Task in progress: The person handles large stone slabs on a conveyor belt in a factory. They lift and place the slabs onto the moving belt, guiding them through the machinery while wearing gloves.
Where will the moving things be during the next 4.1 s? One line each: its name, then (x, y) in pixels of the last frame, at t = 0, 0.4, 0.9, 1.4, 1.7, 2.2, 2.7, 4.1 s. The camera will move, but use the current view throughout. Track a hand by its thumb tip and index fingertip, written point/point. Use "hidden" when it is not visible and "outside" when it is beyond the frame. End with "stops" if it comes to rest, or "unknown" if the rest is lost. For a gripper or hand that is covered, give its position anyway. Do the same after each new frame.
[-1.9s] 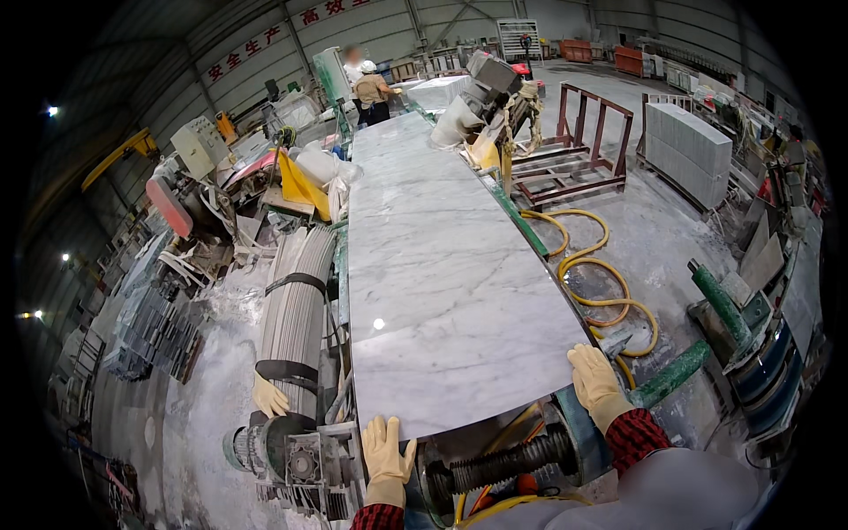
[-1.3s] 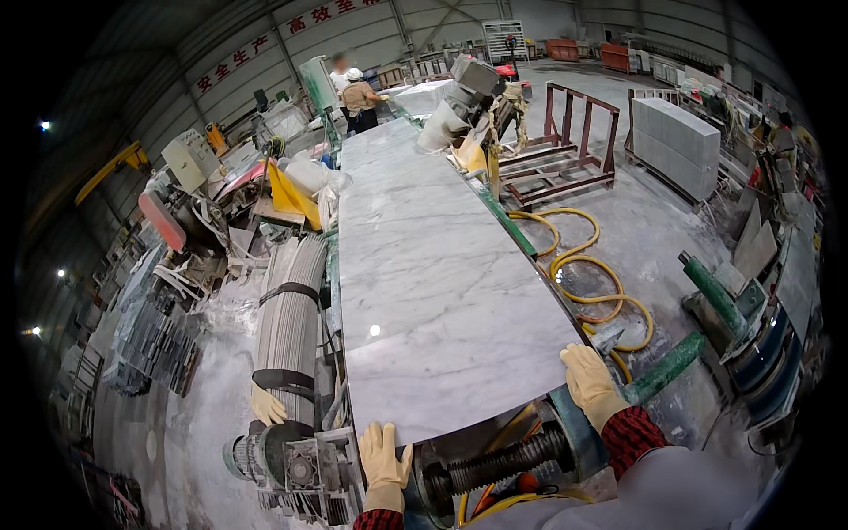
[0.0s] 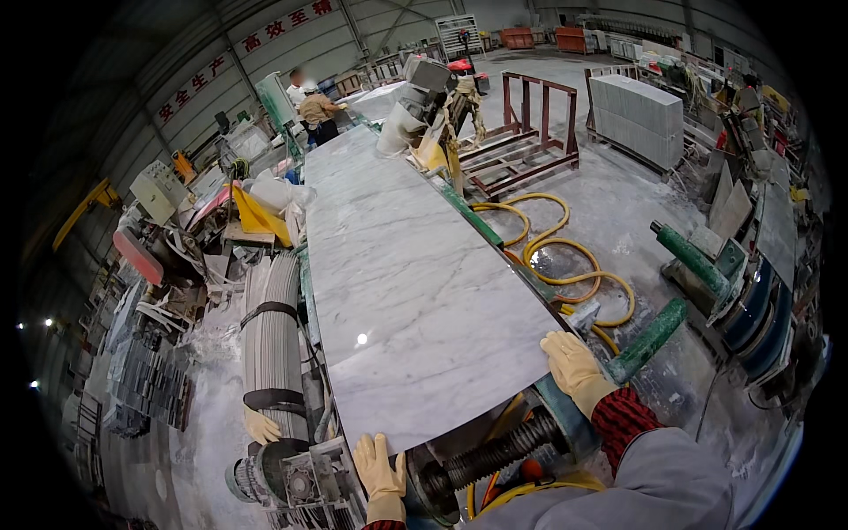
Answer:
white marble slab: (444, 362) (445, 364) (442, 367) (439, 367) (442, 369) (443, 370) (444, 373) (446, 380)
left hand: (402, 456)/(379, 436) (402, 457)/(380, 438) (410, 462)/(386, 441) (410, 462)/(387, 442) (410, 462)/(387, 444) (409, 464)/(387, 446) (410, 466)/(388, 447) (414, 472)/(391, 454)

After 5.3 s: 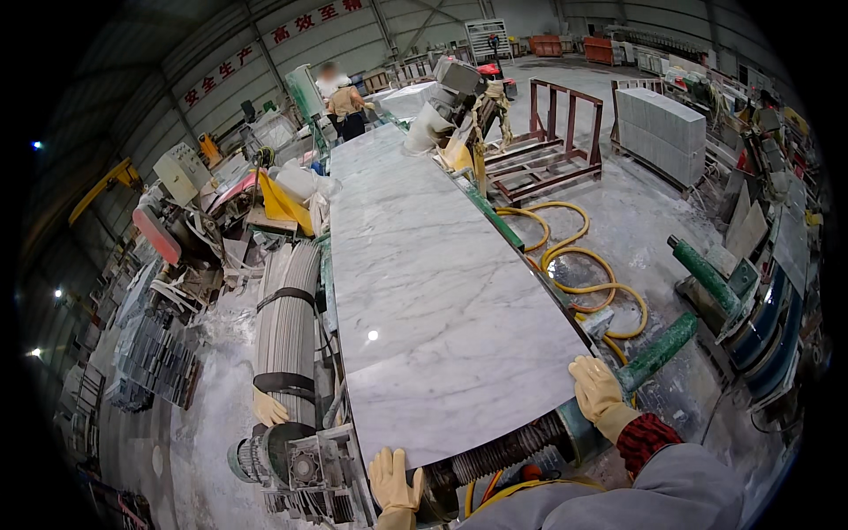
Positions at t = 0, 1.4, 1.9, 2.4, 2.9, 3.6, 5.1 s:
white marble slab: (461, 383) (466, 392) (467, 395) (468, 397) (467, 399) (471, 400) (478, 401)
left hand: (420, 472)/(399, 453) (423, 485)/(402, 465) (423, 486)/(402, 465) (425, 489)/(403, 468) (427, 488)/(404, 469) (408, 476)/(397, 460) (398, 468)/(387, 450)
right hand: (579, 382)/(575, 368) (584, 393)/(579, 376) (585, 397)/(580, 378) (587, 400)/(582, 382) (585, 398)/(581, 381) (582, 411)/(582, 398) (505, 434)/(505, 439)

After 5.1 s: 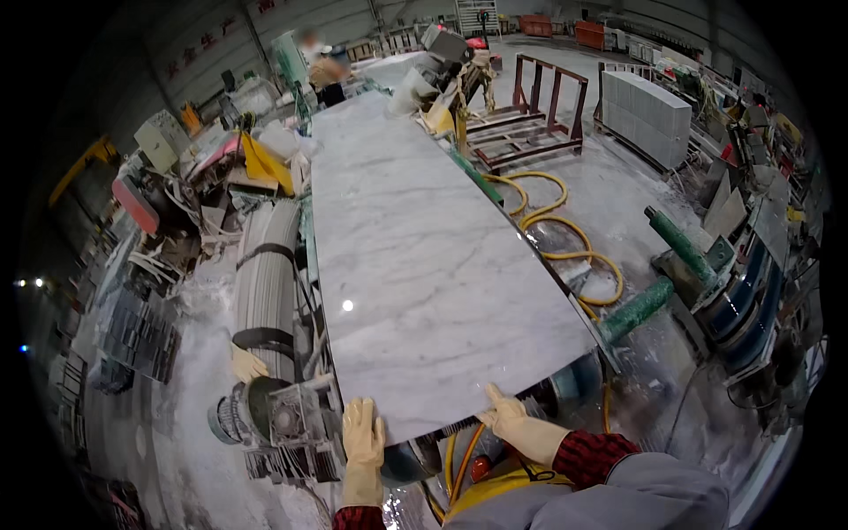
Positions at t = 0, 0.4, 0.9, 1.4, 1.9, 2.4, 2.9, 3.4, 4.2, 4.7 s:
white marble slab: (457, 351) (479, 391) (499, 396) (526, 385) (657, 312) (713, 354) (726, 344) (743, 322) (757, 287) (759, 283)
left hand: (378, 421)/(367, 402) (401, 470)/(384, 447) (373, 389)/(361, 365) (407, 376)/(391, 368) (576, 315)/(559, 315) (679, 334)/(669, 344) (695, 326)/(683, 334) (696, 326)/(686, 339) (709, 299)/(704, 315) (713, 296)/(712, 308)
right hand: (484, 386)/(485, 393) (514, 430)/(509, 435) (506, 445)/(501, 455) (492, 455)/(492, 458) (676, 359)/(668, 351) (732, 368)/(725, 374) (732, 386)/(728, 385) (716, 408)/(704, 413) (738, 356)/(725, 358) (742, 350)/(729, 350)

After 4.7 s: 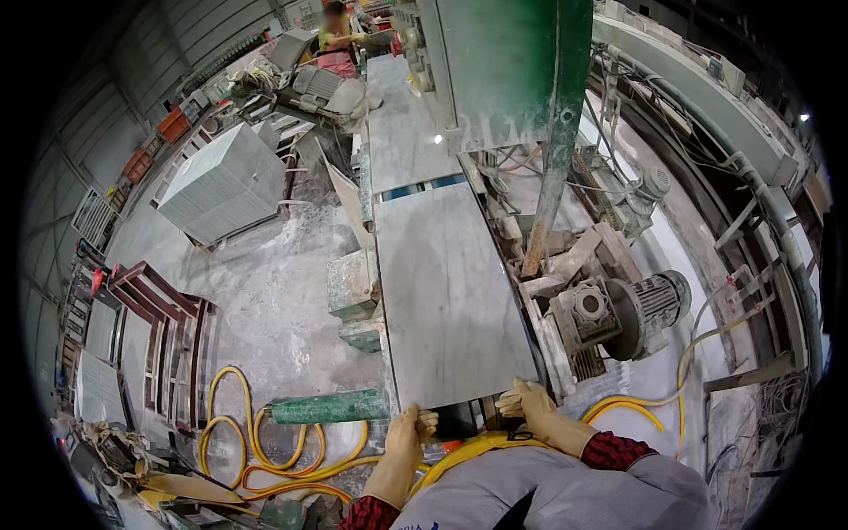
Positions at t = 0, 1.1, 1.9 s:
white marble slab: (449, 291) (442, 268) (433, 264)
left hand: (414, 406)/(428, 412) (412, 379)/(428, 386) (421, 419)/(440, 428)
right hand: (516, 380)/(501, 397) (514, 353)/(505, 368) (477, 367)/(474, 392)

